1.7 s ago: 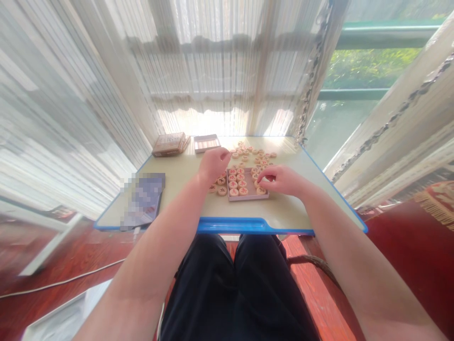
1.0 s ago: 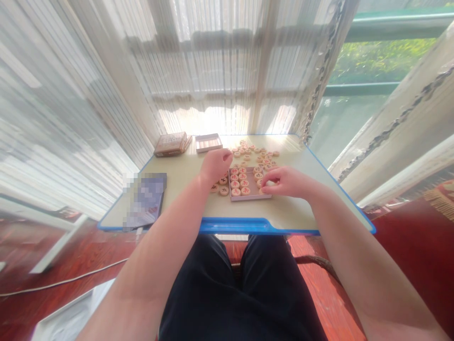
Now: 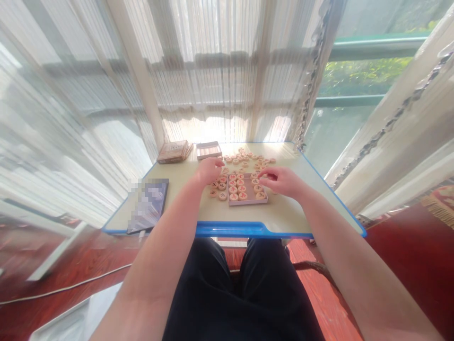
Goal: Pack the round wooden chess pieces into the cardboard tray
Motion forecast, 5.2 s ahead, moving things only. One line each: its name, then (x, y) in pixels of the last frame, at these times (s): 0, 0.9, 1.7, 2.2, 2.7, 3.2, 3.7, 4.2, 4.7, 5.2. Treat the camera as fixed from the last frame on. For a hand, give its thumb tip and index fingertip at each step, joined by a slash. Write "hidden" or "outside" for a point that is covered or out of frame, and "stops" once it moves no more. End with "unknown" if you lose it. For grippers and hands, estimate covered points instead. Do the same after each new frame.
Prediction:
round wooden chess piece: hidden (225, 171) (235, 164) (238, 159) (242, 164) (245, 164) (249, 162) (250, 180) stops
left hand: (219, 169)/(224, 166) (226, 172)/(221, 173) (238, 168)/(238, 161) (240, 163)/(239, 156) (244, 164)/(246, 162) (245, 164)/(248, 165) (238, 154)/(239, 158) (224, 148)/(224, 153) stops
right hand: (261, 181)/(259, 180) (263, 181)/(260, 179) (259, 175)/(258, 172) (250, 163)/(248, 156) (245, 169)/(242, 163) (244, 169)/(242, 163) (250, 165)/(246, 158) (248, 180)/(249, 179) (248, 183)/(249, 183) (247, 182)/(248, 183)

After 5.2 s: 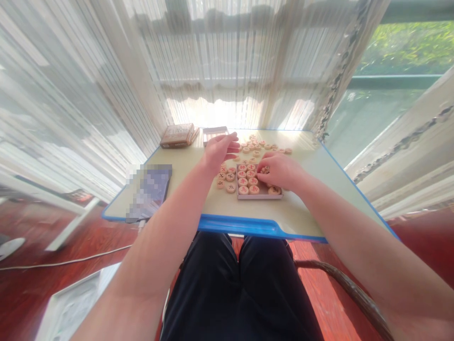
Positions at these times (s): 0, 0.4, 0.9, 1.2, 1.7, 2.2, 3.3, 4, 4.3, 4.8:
left hand: (238, 134)/(236, 141) (238, 133)/(237, 141) (238, 133)/(238, 142) (237, 133)/(236, 141) (237, 134)/(236, 143) (237, 135)/(237, 143) (238, 161)/(237, 162) (233, 156)/(239, 152) (230, 158)/(238, 157) (230, 159)/(239, 158)
right hand: (258, 174)/(259, 175) (258, 172)/(259, 174) (261, 169)/(259, 165) (268, 161)/(264, 158) (258, 171)/(257, 171) (258, 170)/(259, 170) (278, 163)/(272, 163) (285, 157)/(285, 153) (285, 160)/(282, 161) (284, 158)/(278, 154)

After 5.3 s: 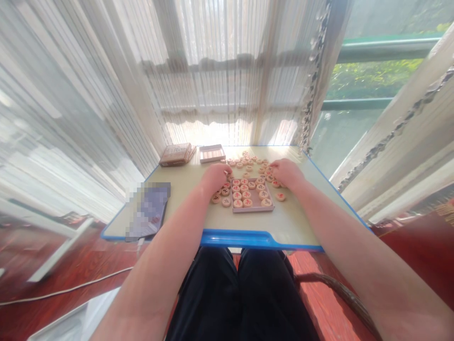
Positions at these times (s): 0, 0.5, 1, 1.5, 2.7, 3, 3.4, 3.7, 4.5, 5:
round wooden chess piece: hidden hidden hidden hidden (231, 167) (248, 170) (252, 170) (255, 168) (250, 167) (250, 169)
left hand: (222, 175)/(231, 174) (224, 179)/(235, 178) (226, 190)/(228, 177) (222, 181)/(225, 170) (233, 172)/(230, 167) (249, 174)/(244, 167) (253, 177)/(254, 165) (253, 176)/(256, 166) (247, 172)/(250, 164) (250, 173)/(253, 165)
right hand: (276, 169)/(270, 167) (272, 170)/(264, 169) (271, 170)/(264, 169) (266, 169)/(264, 169) (259, 169)/(256, 167) (253, 168)/(252, 172) (255, 169)/(255, 174) (257, 166)/(256, 173) (252, 169)/(250, 165) (251, 173)/(249, 166)

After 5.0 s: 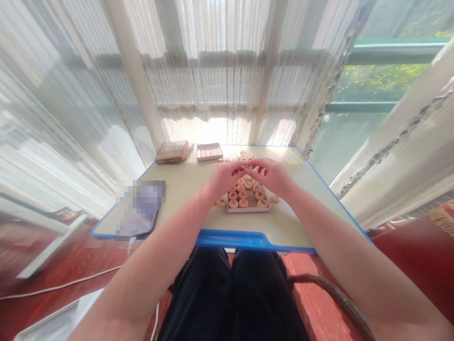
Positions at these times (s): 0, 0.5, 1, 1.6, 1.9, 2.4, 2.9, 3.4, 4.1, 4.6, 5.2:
round wooden chess piece: (247, 169) (247, 170) (249, 180) stops
left hand: (247, 173)/(250, 165) (247, 174)/(252, 165) (242, 173)/(247, 170) (241, 172)/(246, 171) (241, 173)/(246, 172) (239, 173)/(244, 173) (238, 174)/(243, 174) (236, 175)/(243, 176) (220, 173)/(229, 169) (220, 175)/(229, 171) (214, 187)/(219, 178)
right hand: (248, 173)/(247, 165) (249, 173)/(249, 166) (250, 182)/(251, 182) (250, 187)/(248, 185) (249, 183)/(246, 180) (248, 183)/(248, 181) (249, 184)/(247, 182) (261, 178)/(257, 180) (265, 172)/(258, 170) (262, 173)/(257, 172) (261, 173)/(257, 171)

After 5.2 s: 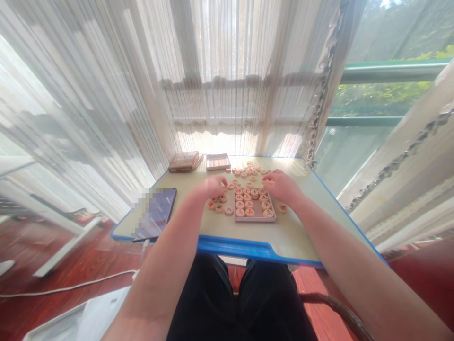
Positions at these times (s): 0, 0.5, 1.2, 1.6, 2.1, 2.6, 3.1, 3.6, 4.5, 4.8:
round wooden chess piece: (224, 184) (228, 191) (250, 181) (254, 179) (255, 178) (255, 180) (260, 186) (257, 201) stops
left hand: (222, 195)/(227, 187) (225, 201)/(228, 196) (249, 185)/(255, 180) (253, 185)/(254, 179) (254, 183)/(254, 176) (254, 180)/(258, 175) (245, 173)/(248, 167) (239, 171)/(244, 169) (244, 175)/(250, 175) (238, 173)/(243, 173)
right hand: (267, 184)/(264, 181) (267, 184)/(263, 183) (254, 181)/(253, 185) (256, 177)/(254, 178) (256, 176)/(256, 174) (257, 184)/(255, 177) (259, 190)/(258, 186) (258, 203)/(258, 200) (259, 204)/(260, 203) (260, 204)/(261, 203)

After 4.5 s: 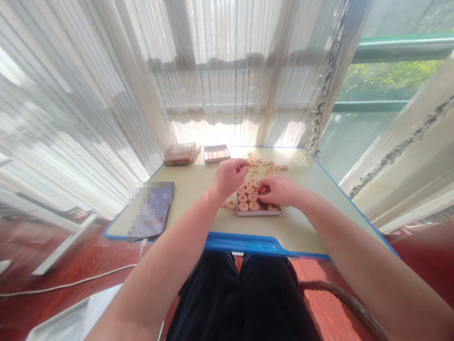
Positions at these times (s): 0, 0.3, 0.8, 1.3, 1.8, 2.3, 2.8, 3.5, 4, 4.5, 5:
left hand: (246, 166)/(251, 165) (239, 164)/(244, 164) (235, 163)/(240, 164) (241, 169)/(239, 165) (244, 168)/(239, 179) (243, 169)/(239, 178) (241, 167)/(237, 178) (240, 166)/(238, 170) (240, 167)/(236, 167) (240, 167)/(233, 161) (241, 169)/(234, 163)
right hand: (261, 196)/(262, 194) (263, 195)/(263, 195) (260, 195)/(259, 193) (277, 170)/(279, 163) (271, 169)/(269, 167) (270, 173)/(268, 170) (274, 171)/(270, 171) (270, 171)/(268, 166) (261, 185)/(258, 182) (258, 192)/(256, 189) (257, 193)/(255, 189)

